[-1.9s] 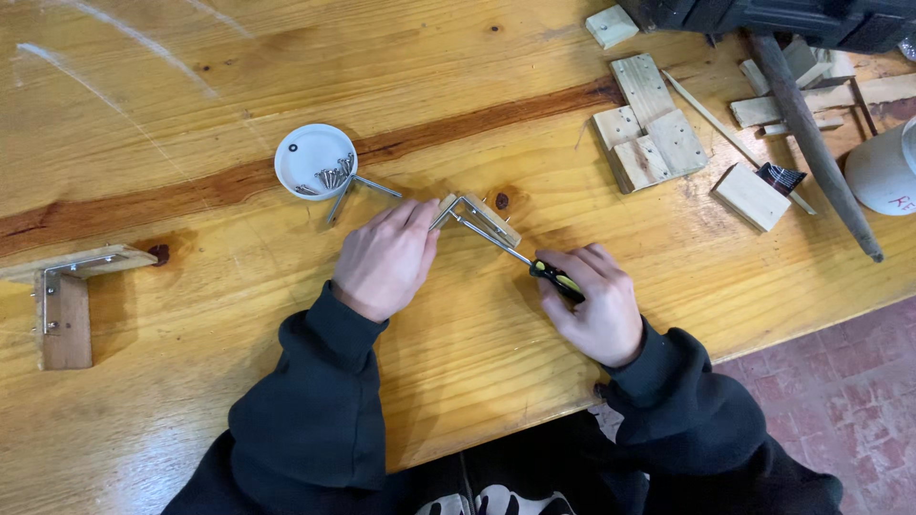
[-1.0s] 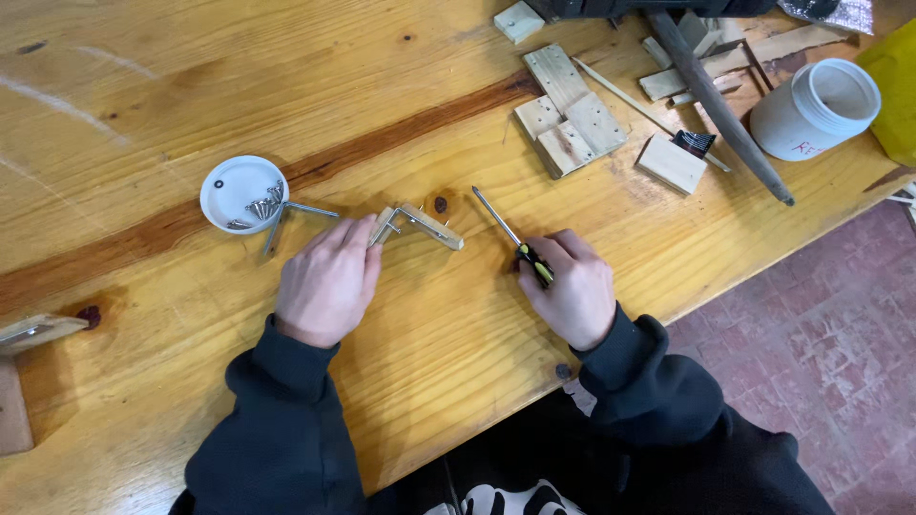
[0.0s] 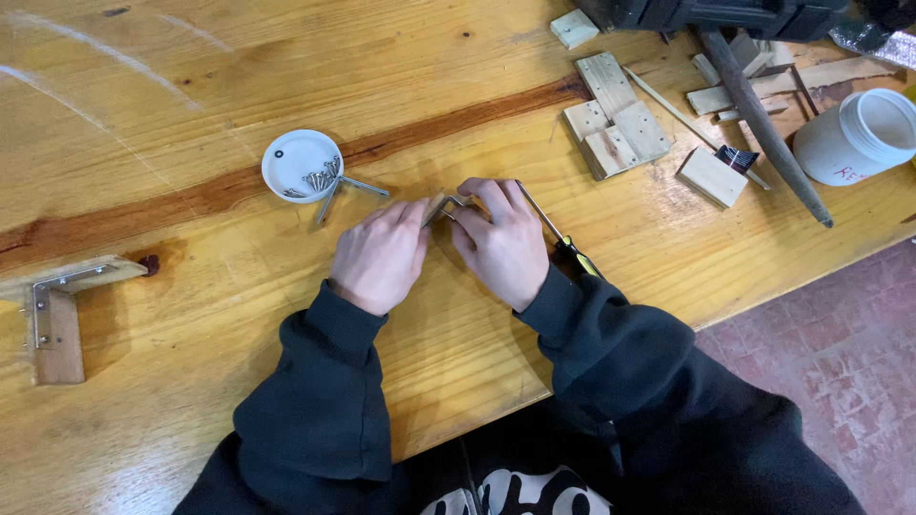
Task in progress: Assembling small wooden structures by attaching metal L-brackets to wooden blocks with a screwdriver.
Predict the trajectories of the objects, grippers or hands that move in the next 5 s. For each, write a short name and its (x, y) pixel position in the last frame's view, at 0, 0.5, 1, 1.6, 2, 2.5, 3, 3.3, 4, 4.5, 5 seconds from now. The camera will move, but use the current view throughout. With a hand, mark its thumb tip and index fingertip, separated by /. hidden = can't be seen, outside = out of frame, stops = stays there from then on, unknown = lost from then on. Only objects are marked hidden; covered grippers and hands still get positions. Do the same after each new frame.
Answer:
long wooden plank with holes: (431, 213) (404, 230) (402, 240) (391, 249) (380, 263) (378, 260) (380, 255) (376, 247) (427, 242) (547, 142) (557, 152)
small wooden block with metal L-bracket: (464, 203) (471, 215) (472, 220) (477, 219) (477, 236) stops
silver screw: (449, 216) (470, 226) (458, 238) (459, 243) hidden hidden hidden hidden hidden hidden hidden
left hand: (425, 231)/(427, 208) (417, 254)/(396, 199) (417, 280)/(389, 224) (404, 269)/(379, 220) (335, 251)/(331, 238) (346, 258)/(343, 250) (389, 304)/(352, 254) (380, 287)/(347, 249) (408, 269)/(403, 213) (461, 203)/(448, 163) (456, 217)/(448, 192)
right hand: (457, 220)/(454, 216) (475, 230)/(475, 226) (467, 241)/(467, 238) (467, 248)/(465, 244) (394, 236)/(386, 228) (300, 170)/(298, 177) (332, 172)/(330, 170) (400, 205)/(380, 187) (486, 237)/(475, 185) (567, 206)/(603, 171) (566, 214)/(600, 187)

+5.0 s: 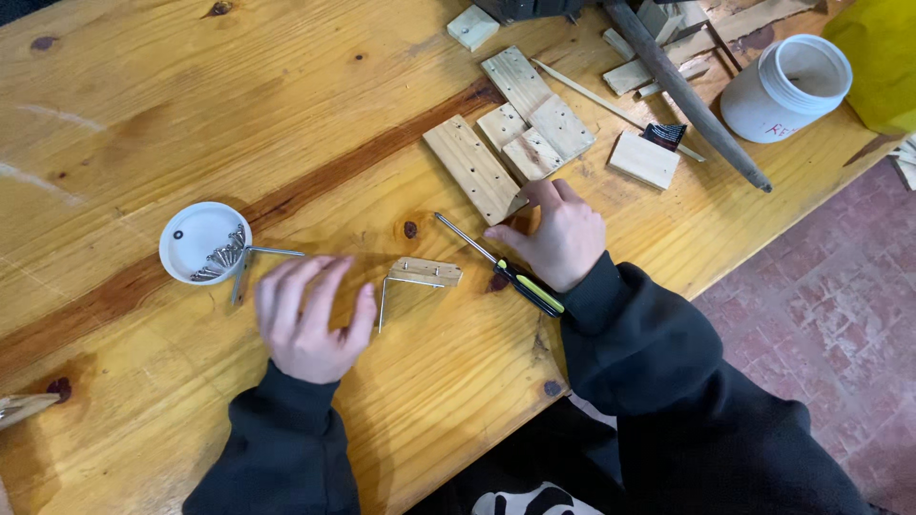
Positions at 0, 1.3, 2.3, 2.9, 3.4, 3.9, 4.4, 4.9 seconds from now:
black and yellow screwdriver: (499, 265) (499, 265) (492, 261) (448, 278) (437, 281) (442, 280) (440, 280) (443, 272)
small wooden block with metal L-bracket: (422, 273) (430, 278) (388, 243) (368, 230) stops
silver screw: (435, 270) (437, 271) hidden hidden (350, 239) (350, 240) (353, 246) (351, 248)
left hand: (364, 282)/(348, 259) (425, 284)/(428, 256) (375, 258)/(371, 243) (345, 249)/(337, 233) (350, 250)/(340, 235) (349, 252)/(339, 238) (351, 258)/(343, 244) (347, 259)/(339, 245)
right hand: (497, 234)/(526, 199) (491, 222)/(516, 192) (496, 281)/(493, 248) (462, 300)/(442, 275) (452, 288)/(428, 276) (457, 287)/(432, 275) (451, 294)/(430, 272) (454, 282)/(449, 267)

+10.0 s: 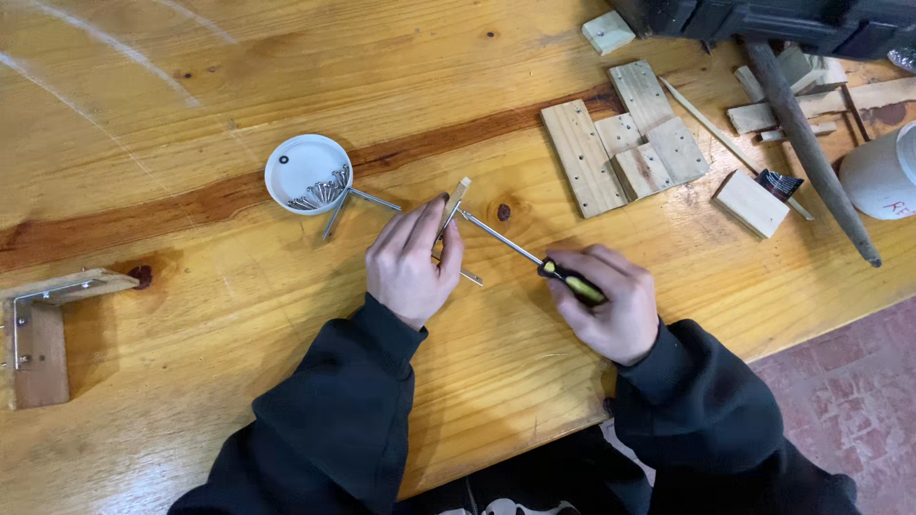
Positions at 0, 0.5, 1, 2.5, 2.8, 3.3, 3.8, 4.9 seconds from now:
black and yellow screwdriver: (540, 263) (544, 261) (542, 263) (543, 266) (545, 266) (546, 266) (543, 265) (568, 250)
right hand: (547, 279)/(546, 258) (551, 277)/(556, 253) (547, 279)/(556, 258) (558, 278)/(546, 275) (547, 282)/(550, 263) (552, 278)/(550, 267) (554, 278)/(549, 265) (564, 269)/(581, 248)

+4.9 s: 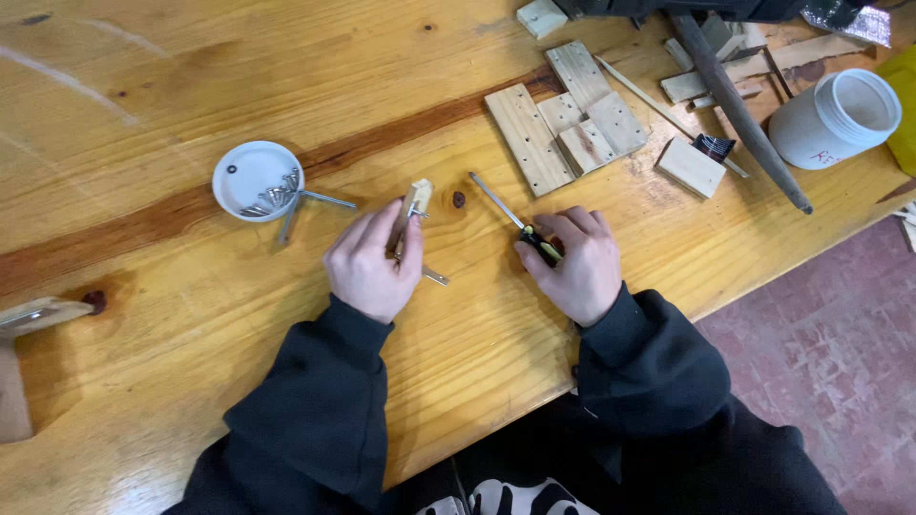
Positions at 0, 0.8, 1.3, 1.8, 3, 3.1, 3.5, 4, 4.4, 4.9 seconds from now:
black and yellow screwdriver: (521, 227) (508, 249) hidden hidden hidden hidden (522, 229) (531, 228) (444, 265) (420, 278)
small wooden block with metal L-bracket: (412, 210) (380, 250) (345, 265) (337, 274) (392, 248) (406, 245) (403, 240) (391, 232) (345, 209) (340, 211)
silver screw: (418, 213) (390, 261) (346, 226) hidden hidden hidden hidden hidden hidden hidden
left hand: (413, 216)/(403, 203) (380, 258)/(376, 243) (347, 277)/(343, 262) (335, 291)/(326, 290) (400, 337)/(359, 233) (410, 327)/(374, 237) (424, 316)/(380, 240) (409, 316)/(356, 247) (393, 281)/(318, 221) (394, 284)/(320, 223)
right hand: (521, 246)/(535, 225) (396, 264)/(393, 262) (349, 211)/(338, 216) (256, 193)/(246, 197) (414, 235)/(409, 226) (425, 235)/(418, 222) (501, 238)/(503, 204) (540, 255)/(538, 226) (466, 282)/(454, 291) (450, 289)/(423, 283)

